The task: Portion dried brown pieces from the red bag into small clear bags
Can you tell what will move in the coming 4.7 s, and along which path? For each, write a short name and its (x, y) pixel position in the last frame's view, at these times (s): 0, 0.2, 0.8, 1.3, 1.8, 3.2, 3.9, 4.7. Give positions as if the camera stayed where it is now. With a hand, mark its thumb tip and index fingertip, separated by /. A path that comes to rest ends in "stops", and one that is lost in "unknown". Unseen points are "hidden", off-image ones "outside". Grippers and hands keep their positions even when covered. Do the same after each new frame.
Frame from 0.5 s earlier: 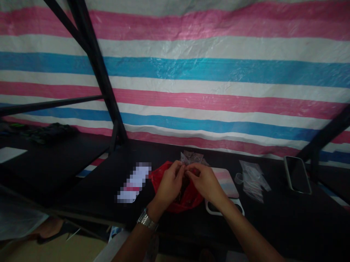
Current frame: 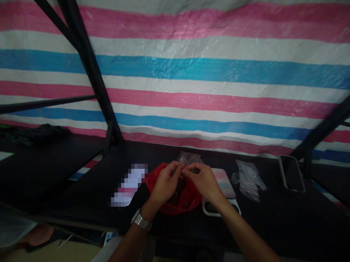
small clear zip bag: (182, 173) (182, 171) (170, 170) (168, 166) (172, 174) (261, 174) hidden hidden
left hand: (183, 166)/(184, 171) (182, 169)/(179, 174) (172, 158)/(175, 164) (176, 169)/(170, 151) (182, 181)/(173, 152) (162, 171)/(170, 161) (159, 169)/(167, 163) (180, 164)/(181, 162)
right hand: (182, 169)/(181, 172) (183, 167)/(181, 171) (179, 171)/(177, 172) (192, 169)/(185, 164) (178, 173)/(169, 169) (270, 171)/(270, 168) (231, 161)/(228, 159) (185, 158)/(183, 161)

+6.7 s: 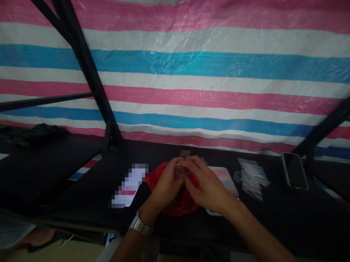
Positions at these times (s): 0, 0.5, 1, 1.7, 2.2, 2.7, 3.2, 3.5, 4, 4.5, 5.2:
small clear zip bag: (180, 172) (188, 163) (259, 171) hidden hidden hidden hidden hidden hidden hidden hidden
small clear zip bag: (202, 161) (202, 161) (202, 161) (202, 161) (201, 152) (188, 160) (178, 165) (181, 168) (176, 164) (166, 162) (176, 168)
left hand: (187, 173)/(188, 161) (180, 172)/(182, 159) (160, 163)/(160, 153) (161, 164)/(162, 155) (175, 164)/(179, 157) (187, 162)/(182, 168) (184, 161)/(177, 171) (185, 164)/(181, 172) (172, 153)/(180, 164) (179, 157)/(171, 154) (189, 164)/(181, 157)
right hand: (187, 176)/(176, 167) (204, 158)/(200, 158) (265, 172)/(265, 162) (212, 157)/(210, 157) (209, 150)/(209, 149) (195, 157)/(194, 155) (177, 169)/(177, 167) (185, 165)/(183, 168) (183, 165)/(180, 166) (191, 165)/(183, 163) (195, 156)/(187, 156)

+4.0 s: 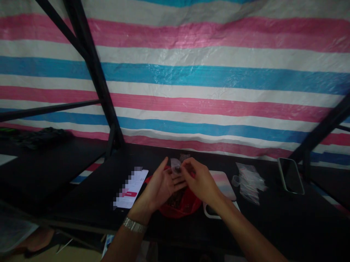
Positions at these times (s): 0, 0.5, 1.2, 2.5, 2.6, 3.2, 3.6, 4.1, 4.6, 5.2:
small clear zip bag: (176, 165) (167, 165) (176, 170) (179, 178) (177, 176) (175, 174) (180, 174) hidden hidden hidden
small clear zip bag: (185, 156) (185, 156) (185, 156) (185, 156) (185, 156) (185, 156) (185, 156) (185, 156) (185, 156) (177, 160)
left hand: (172, 157)/(179, 167) (178, 161)/(171, 158) (188, 167)/(181, 161) (191, 179)/(187, 169) (189, 178)/(188, 167) (173, 159)/(178, 161) (178, 161)/(181, 161) (166, 158)/(170, 161) (162, 159)/(166, 161) (160, 158)/(166, 161)
right hand: (182, 168)/(180, 169) (190, 168)/(182, 167) (194, 160)/(186, 159) (183, 168)/(179, 168) (183, 170)/(177, 167) (190, 160)/(187, 155) (182, 168)/(180, 163) unknown

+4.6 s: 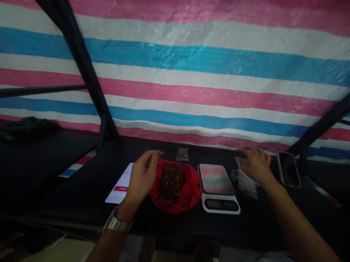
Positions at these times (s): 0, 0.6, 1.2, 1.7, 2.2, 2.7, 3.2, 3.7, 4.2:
small clear zip bag: (182, 154) (174, 153) (164, 148) (168, 156) (181, 158) (174, 157) (157, 162) (165, 160) (172, 159)
left hand: (158, 152)/(163, 154) (156, 151)/(163, 154) (169, 152)/(171, 156) (181, 157)/(180, 162) (180, 160)/(181, 165) (172, 154)/(174, 164) (169, 149)/(166, 150) (180, 157)/(173, 148) (183, 160)/(178, 156)
right hand: (232, 154)/(228, 149) (187, 155)/(187, 157) (178, 148)/(177, 152) (179, 163)/(178, 164) (182, 161)/(180, 163) (183, 160)/(180, 162) (180, 169)/(176, 172) (190, 166)/(184, 165) (193, 165)/(186, 164)

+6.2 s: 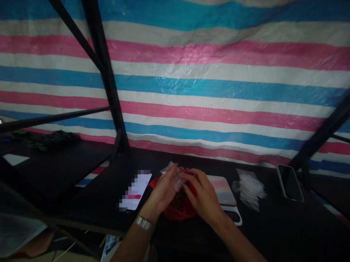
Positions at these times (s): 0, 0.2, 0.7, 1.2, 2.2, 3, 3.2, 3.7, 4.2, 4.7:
red plastic bag of dried brown pieces: (178, 204) (178, 204) (178, 204) (178, 204) (183, 192) (183, 199) (186, 186) (180, 191) (179, 196) (178, 191)
small clear zip bag: (173, 175) (178, 178) (251, 167) (247, 178) hidden hidden hidden hidden hidden hidden
left hand: (175, 166)/(177, 165) (179, 167)/(185, 166) (171, 164)/(178, 162) (159, 164)/(166, 165) (163, 172)/(169, 166) (161, 172)/(165, 166) (162, 160)/(165, 154) (158, 167)/(167, 161) (159, 192)/(162, 192) (159, 195)/(167, 189)
right hand: (186, 184)/(180, 175) (187, 184)/(181, 177) (252, 170)/(249, 171) (250, 182)/(249, 184) (206, 174)/(195, 169) (202, 180)/(190, 175) (203, 170)/(190, 165) (198, 176)/(186, 174) (201, 197)/(187, 183) (184, 176)/(178, 175)

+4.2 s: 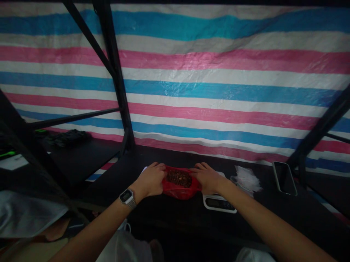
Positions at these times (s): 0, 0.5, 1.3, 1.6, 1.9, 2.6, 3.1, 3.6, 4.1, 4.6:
small clear plastic cup: (233, 180) (233, 180) (233, 180) (233, 180) (233, 180) (233, 180) (235, 181) (237, 182) (240, 183) (208, 219)
left hand: (163, 181)/(166, 182) (163, 184)/(170, 180) (166, 182)/(172, 177) (166, 182)/(172, 178) (163, 179)/(171, 172) (166, 175)/(172, 165) (177, 181)/(186, 176) (171, 187)/(179, 181) (179, 244)/(188, 250) (191, 239)/(193, 207)
right hand: (200, 188)/(188, 176) (185, 169)/(180, 168) (171, 161)/(170, 160) (171, 159)/(170, 159) (179, 174)/(174, 174) (237, 170)/(229, 167) (241, 172)/(236, 167) (249, 179)/(247, 179) (241, 189)/(232, 176) (206, 225)/(202, 200)

